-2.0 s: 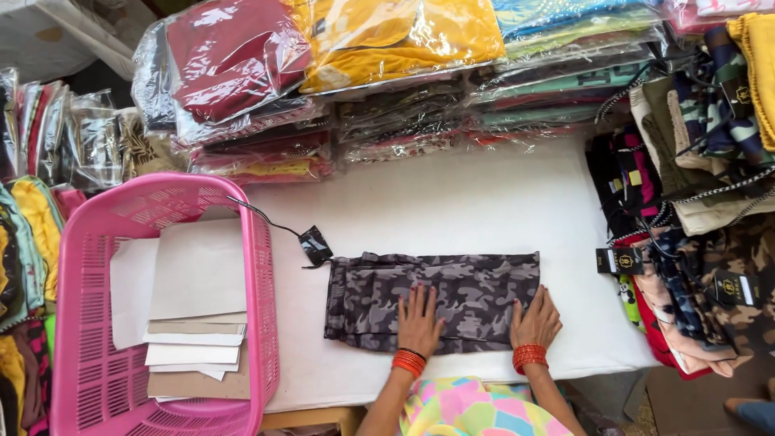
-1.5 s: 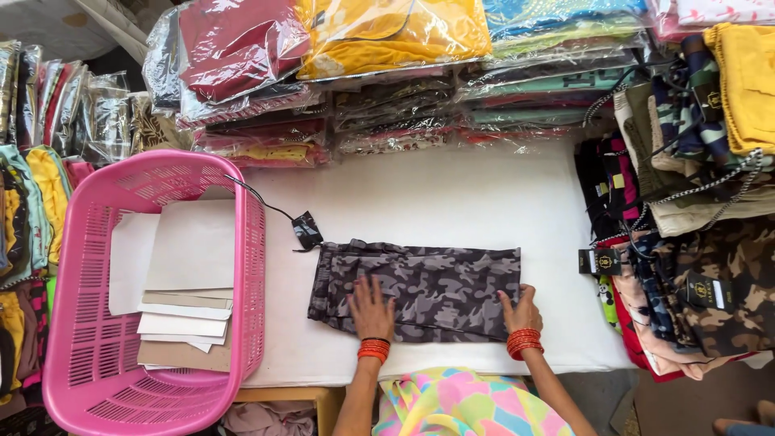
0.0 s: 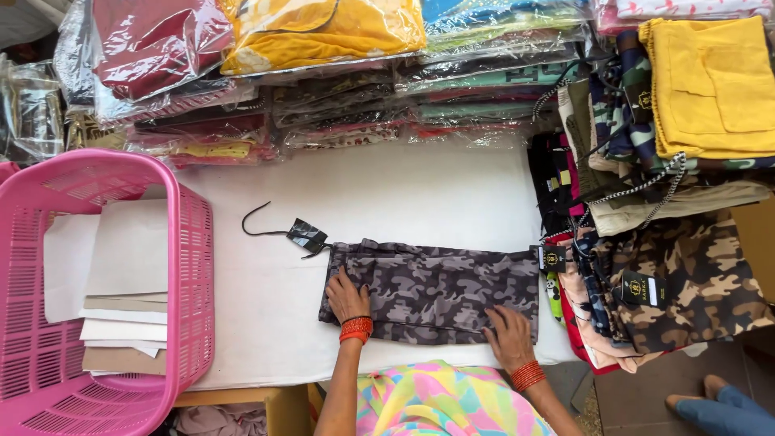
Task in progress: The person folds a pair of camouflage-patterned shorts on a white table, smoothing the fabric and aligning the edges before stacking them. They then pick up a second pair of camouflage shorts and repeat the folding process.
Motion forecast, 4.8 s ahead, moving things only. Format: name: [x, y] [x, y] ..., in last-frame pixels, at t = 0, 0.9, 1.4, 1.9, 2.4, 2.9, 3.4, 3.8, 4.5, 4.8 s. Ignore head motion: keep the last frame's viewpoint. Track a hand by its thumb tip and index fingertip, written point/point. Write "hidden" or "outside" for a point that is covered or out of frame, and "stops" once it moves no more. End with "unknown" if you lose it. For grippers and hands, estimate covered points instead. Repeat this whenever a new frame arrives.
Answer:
gray camouflage shorts: [430, 292] [435, 294] [436, 293] [434, 292] [432, 292] [428, 292] [384, 291] [371, 291] [363, 281] [366, 281]
left hand: [363, 286]/[340, 268] [377, 280]/[373, 270] [370, 277]/[358, 269] [396, 286]/[380, 266] [407, 300]/[391, 266] [453, 288]/[436, 259] [385, 278]/[409, 271] [290, 312]/[308, 302] [326, 266]/[315, 258] [334, 252]/[322, 229]
right hand: [487, 326]/[493, 306] [483, 334]/[487, 317] [458, 331]/[461, 315] [453, 323]/[455, 311] [509, 302]/[526, 288] [521, 294]/[538, 291] [423, 292]/[436, 274] [337, 298]/[347, 276] [367, 290]/[372, 268] [384, 318]/[396, 284]

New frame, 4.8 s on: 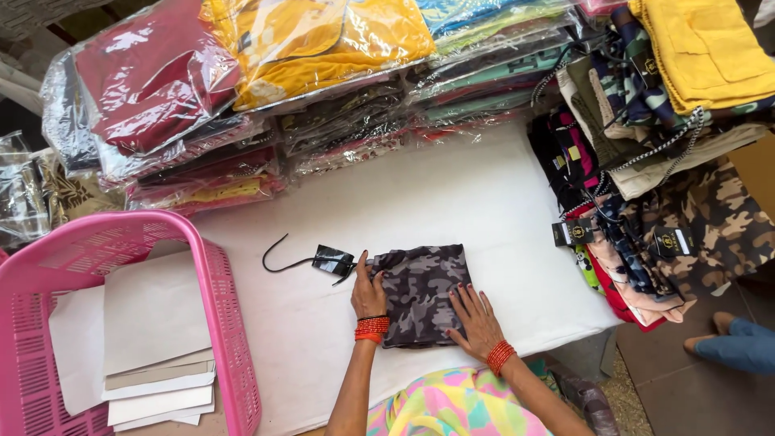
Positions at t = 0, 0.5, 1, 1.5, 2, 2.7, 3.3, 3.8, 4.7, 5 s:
left hand: [379, 273]/[361, 252] [419, 293]/[411, 266] [401, 309]/[388, 279] [374, 311]/[363, 295] [382, 304]/[370, 284] [392, 279]/[389, 255] [416, 336]/[414, 305] [396, 292]/[378, 266] [389, 273]/[369, 251] [386, 298]/[357, 281]
right hand: [446, 327]/[451, 291] [445, 312]/[447, 280] [443, 245]/[443, 245] [437, 237]/[440, 247] [431, 248]/[437, 237] [441, 268]/[455, 240] [434, 334]/[424, 306] [435, 326]/[434, 291] [448, 266]/[471, 240] [449, 293]/[465, 267]

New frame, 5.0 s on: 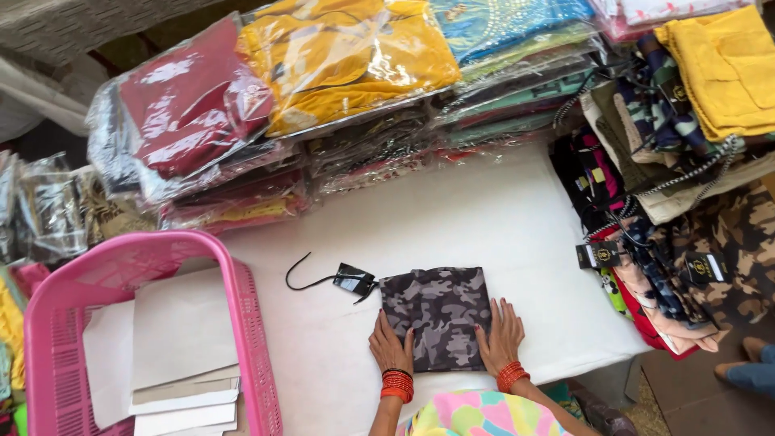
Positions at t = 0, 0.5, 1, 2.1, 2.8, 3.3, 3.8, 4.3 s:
gray camouflage shorts: [437, 319] [447, 325] [446, 326] [465, 297] [465, 300] [461, 294] stops
left hand: [411, 327]/[382, 310] [414, 330]/[388, 321] [417, 329]/[412, 319] [438, 337]/[450, 323] [433, 328]/[434, 321] [469, 356]/[470, 336] [441, 382]/[460, 362] [462, 334]/[437, 307]
right hand: [475, 324]/[491, 298] [381, 292]/[383, 270] [461, 316]/[467, 280] [515, 304]/[502, 297] [472, 322]/[467, 300] [466, 318]/[463, 300] [468, 320]/[468, 303] [486, 308]/[480, 287]

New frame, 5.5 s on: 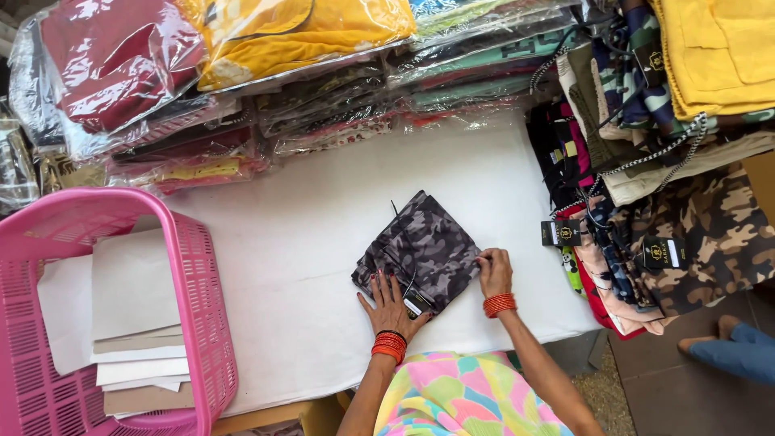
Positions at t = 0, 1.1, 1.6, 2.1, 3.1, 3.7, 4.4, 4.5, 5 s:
left hand: [431, 315]/[391, 275] [432, 313]/[419, 280] [418, 332]/[410, 297] [409, 335]/[393, 304] [426, 298]/[426, 275] [391, 303]/[370, 293] [413, 308]/[364, 285] [409, 304]/[361, 281] [408, 295]/[387, 287]
right hand: [484, 255]/[486, 255] [428, 244]/[427, 217] [433, 224]/[435, 197] [422, 304]/[415, 273] [447, 330]/[443, 319] [409, 341]/[400, 302] [457, 239]/[480, 211] [454, 234]/[474, 209] [453, 240]/[466, 219]

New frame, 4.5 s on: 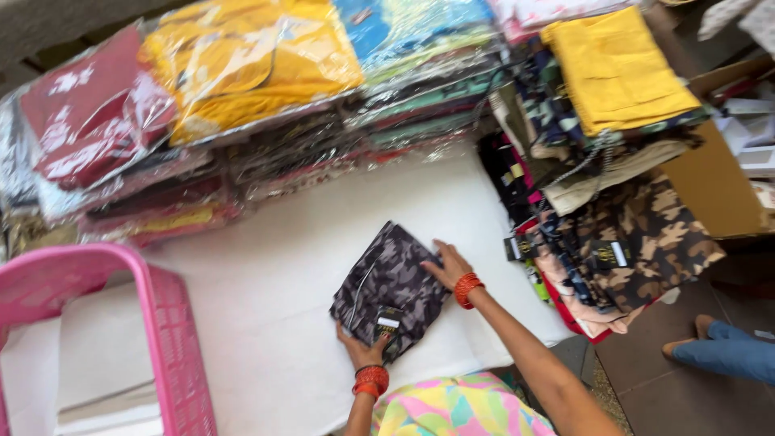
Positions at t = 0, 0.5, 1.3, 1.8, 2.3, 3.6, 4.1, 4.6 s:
gray camouflage shorts: [390, 292] [384, 300] [542, 297] [589, 243] [605, 246] [619, 226] stops
left hand: [389, 336]/[338, 319] [387, 329]/[367, 324] [576, 328]/[564, 295] [642, 265]/[600, 239] [652, 243]/[589, 224] unknown
right hand: [423, 262]/[439, 237] [423, 268]/[434, 247] [642, 275]/[636, 244] [679, 215]/[681, 193] [687, 225]/[701, 201] [604, 268]/[639, 234] [588, 264]/[626, 239] [458, 308]/[466, 279]

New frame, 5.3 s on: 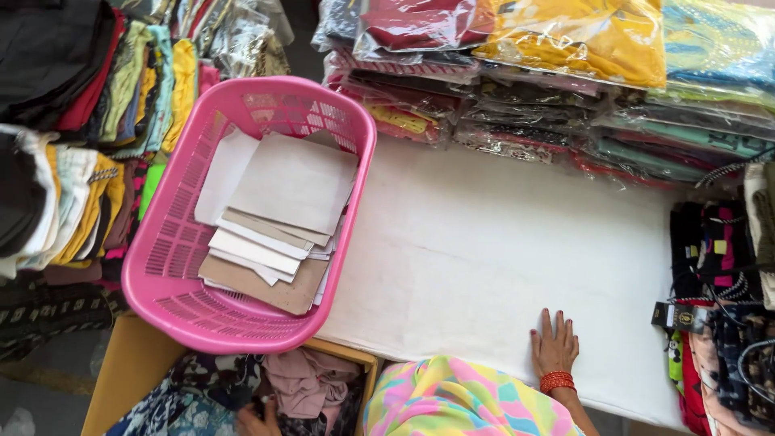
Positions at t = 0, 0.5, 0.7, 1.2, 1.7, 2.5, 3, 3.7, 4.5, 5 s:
green and navy camouflage shorts: [224, 372] [225, 363] [244, 357] [527, 352] [589, 286] [567, 315] [510, 314] [426, 293] [522, 313] [521, 319]
left hand: [272, 393]/[245, 402] [258, 361]/[256, 363] [262, 349]/[267, 351] [510, 338]/[513, 324] [528, 327]/[528, 305] [516, 343]/[536, 343] [464, 335]/[487, 319] [290, 240]/[295, 229] [382, 271]/[397, 269] [410, 258]/[401, 244]
right hand: [533, 330]/[546, 308] [533, 327]/[546, 306] [533, 326]/[547, 305] [533, 323]/[546, 307] [593, 357]/[584, 348] [566, 328]/[549, 314] [604, 329]/[613, 312] [647, 405]/[649, 391] [704, 419]/[696, 394] [614, 351]/[597, 327]

